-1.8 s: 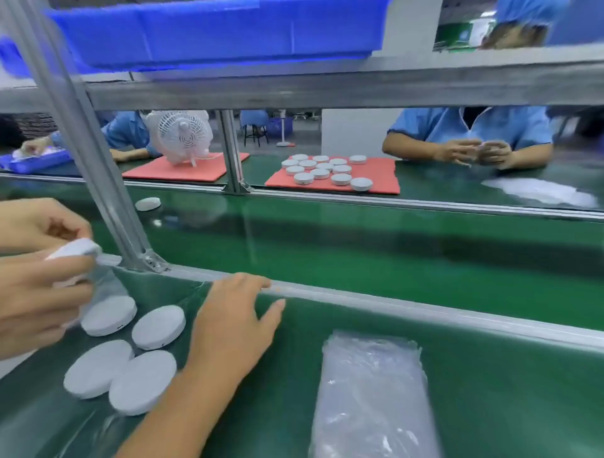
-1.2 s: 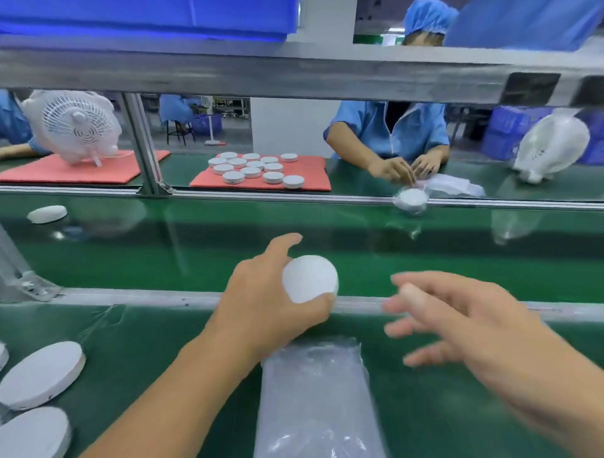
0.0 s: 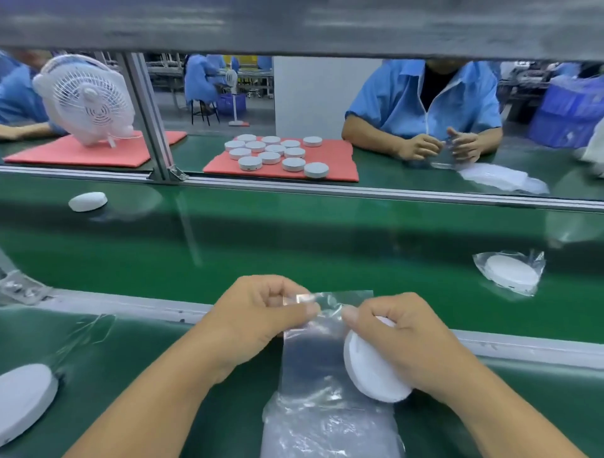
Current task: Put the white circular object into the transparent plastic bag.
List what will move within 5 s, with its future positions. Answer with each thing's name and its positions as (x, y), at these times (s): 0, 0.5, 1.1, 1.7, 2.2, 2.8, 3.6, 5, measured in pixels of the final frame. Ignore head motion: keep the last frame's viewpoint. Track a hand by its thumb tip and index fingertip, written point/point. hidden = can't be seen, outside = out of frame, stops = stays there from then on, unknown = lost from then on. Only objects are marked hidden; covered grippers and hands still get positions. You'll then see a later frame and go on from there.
white round disc: (376, 364) (375, 369) (399, 371) (359, 276) (357, 284) (352, 293) outside outside
transparent plastic bag: (326, 342) (316, 348) (323, 351) (330, 330) (316, 337) (351, 293) (599, 297) (599, 297)
transparent plastic bag: hidden hidden hidden hidden hidden hidden (326, 325) (334, 359)
left hand: (322, 311)/(315, 311) (313, 305)/(326, 317) (308, 292)/(312, 322) (337, 312)/(321, 271) (327, 297)/(325, 274) (326, 289)/(308, 288) (326, 322)/(302, 290) (334, 310)/(332, 323)
right hand: (336, 308)/(365, 349) (347, 312)/(361, 353) (361, 299)/(357, 338) (357, 268)/(357, 246) (356, 271)/(370, 251) (375, 267)/(369, 270) (327, 321)/(333, 318) (294, 271)/(292, 275)

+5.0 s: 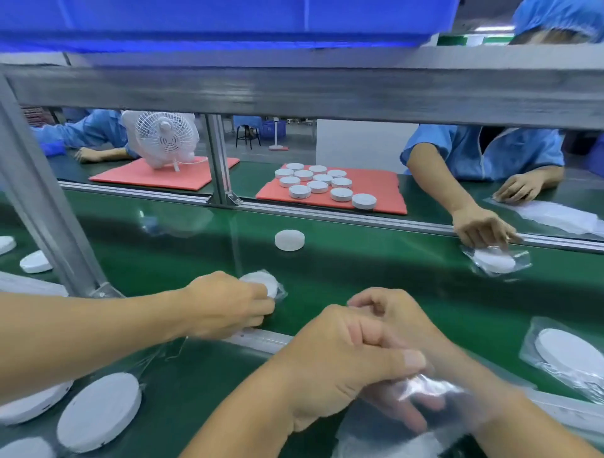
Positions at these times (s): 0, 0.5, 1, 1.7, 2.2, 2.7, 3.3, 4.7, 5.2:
white disc in a clear bag: (260, 285) (309, 288) (365, 291) (558, 367) (558, 367) (558, 367) (558, 367) hidden hidden
transparent plastic bag: (415, 411) (383, 352) (356, 344) (402, 387) (378, 387) (385, 388) (381, 390) (374, 362) (370, 359)
left hand: (416, 360)/(407, 371) (375, 319)/(379, 329) (344, 304)/(348, 320) (382, 335)/(388, 359) (365, 340)/(375, 367) (367, 345)/(372, 377) (369, 349)/(374, 362) (356, 325)/(362, 341) (350, 323)/(361, 339)

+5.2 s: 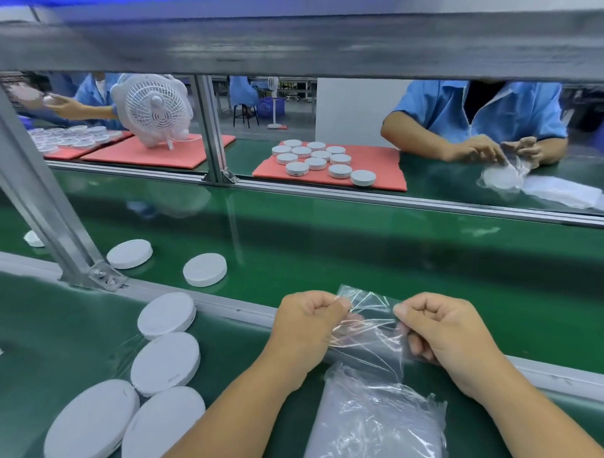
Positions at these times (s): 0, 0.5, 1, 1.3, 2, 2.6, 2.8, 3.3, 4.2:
transparent plastic bag: (366, 332) (369, 336) (320, 262) (280, 265) (352, 299) (352, 318) (354, 315) (380, 292) outside
white round disc: (205, 269) (205, 269) (205, 269) (246, 267) (391, 262) (382, 268) (380, 273) (384, 295) outside
left hand: (347, 298)/(357, 313) (346, 301)/(356, 315) (292, 251)/(301, 259) (270, 246)/(280, 257) (334, 293)/(333, 284) (334, 292)/(340, 294) (338, 280)/(343, 284) (346, 274)/(336, 278) (371, 360)/(344, 381)
right hand: (394, 307)/(402, 327) (393, 306)/(401, 327) (333, 272)/(316, 263) (278, 258)/(273, 262) (372, 257)/(379, 236) (366, 262)/(373, 237) (363, 266)/(369, 241) (379, 263)/(373, 260) (356, 287)/(354, 320)

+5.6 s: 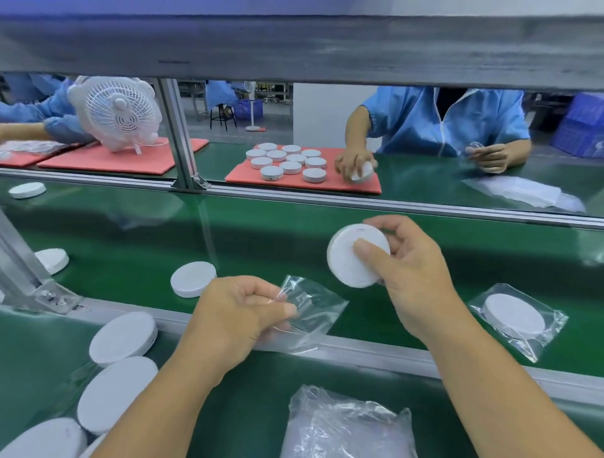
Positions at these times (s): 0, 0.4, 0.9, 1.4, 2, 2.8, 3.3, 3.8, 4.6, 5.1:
white round disc: (359, 255) (371, 289) (365, 320) (428, 311) outside stops
transparent plastic bag: (302, 314) (340, 334) (379, 333) (426, 314) outside stops
white round disc: (193, 279) (193, 279) (193, 279) (193, 279) (283, 297) (369, 353) (403, 289) (395, 311) (418, 309) (360, 352)
transparent plastic bag: hidden hidden hidden outside outside (366, 407) (355, 330) (352, 361) (374, 374) hidden
left hand: (295, 309)/(287, 301) (318, 311)/(312, 293) (314, 281)/(319, 287) (359, 457)/(347, 422) (361, 436)/(355, 433) (315, 297)/(314, 309) (306, 304)/(310, 312) (313, 302)/(321, 315) (319, 317)/(321, 310) (311, 271)/(325, 290)
right hand: (353, 240)/(365, 223) (346, 275)/(360, 248) (339, 268)/(332, 272) (436, 288)/(432, 297) (284, 282)/(314, 296) (338, 311)/(338, 293) (377, 254)/(385, 240) (356, 272)/(365, 259) (364, 260)/(374, 247) (335, 289)/(326, 291)

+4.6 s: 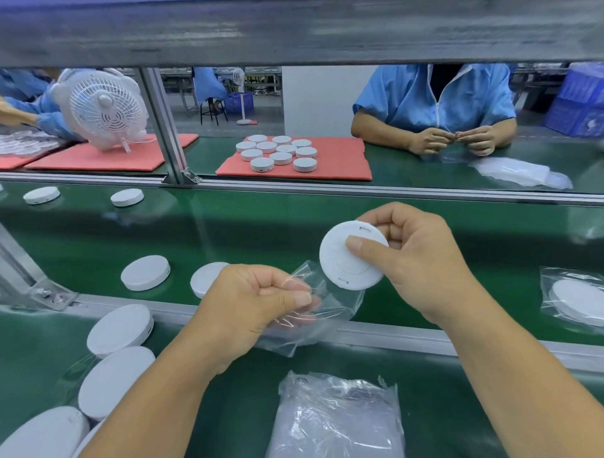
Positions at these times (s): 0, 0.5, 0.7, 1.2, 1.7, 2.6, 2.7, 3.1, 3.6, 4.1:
white round disc: (353, 255) (314, 305) (391, 275) (470, 277) stops
transparent plastic bag: (310, 310) hidden (393, 280) (584, 296) stops
white round disc: (210, 280) (210, 280) (210, 280) (269, 285) (352, 269) (386, 243) (379, 248) (378, 261) (335, 297) (415, 284)
transparent plastic bag: hidden hidden hidden (341, 407) (349, 360) (323, 310) (332, 318) (324, 321) (336, 300) (416, 288)
left hand: (306, 297)/(308, 291) (297, 254)/(312, 272) (347, 372)/(335, 358) (340, 390)/(343, 396) (333, 343)/(320, 358) (321, 304)/(310, 308) (335, 311)/(317, 314) (326, 312)/(317, 312) (324, 270)/(328, 277) (343, 421)/(336, 373)
right hand: (348, 241)/(357, 228) (321, 270)/(313, 273) (406, 251)/(403, 260) (264, 275)/(289, 284) (339, 262)/(345, 256) (379, 233)/(380, 220) (363, 241)/(368, 224) (362, 254)/(365, 234) (332, 260)/(320, 272) (428, 268)/(431, 268)

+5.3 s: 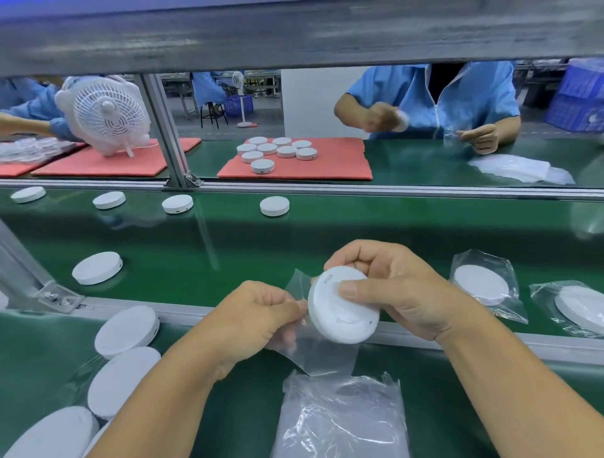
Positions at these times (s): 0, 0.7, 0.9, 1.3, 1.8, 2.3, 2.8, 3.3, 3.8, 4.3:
white round disc: (343, 304) (364, 256) (358, 245) (361, 264) (339, 300) (498, 291) stops
transparent plastic bag: (316, 330) (311, 292) (331, 308) (317, 309) (338, 298) (500, 291) stops
white round disc: (97, 267) (97, 267) (97, 267) (97, 267) (97, 267) (97, 267) (97, 267) (97, 267) (97, 267) (291, 259)
transparent plastic bag: hidden hidden hidden hidden hidden (346, 388) (338, 391) (340, 344) (256, 276) (251, 285)
left hand: (305, 303)/(297, 333) (300, 284)/(301, 286) (328, 307)/(318, 301) (314, 285)/(314, 290) (310, 258)/(307, 270) (331, 364)/(328, 375) (320, 329)/(317, 346) (347, 359)/(327, 354) (236, 261)/(246, 258) (242, 268)/(245, 278)
right hand: (340, 289)/(330, 269) (361, 244)/(369, 229) (357, 235)/(364, 213) (349, 255)/(355, 233) (344, 265)/(337, 264) (409, 253)/(412, 241) (341, 379)/(344, 353) (351, 297)/(354, 306) (291, 263)/(303, 284) (298, 258)/(303, 245)

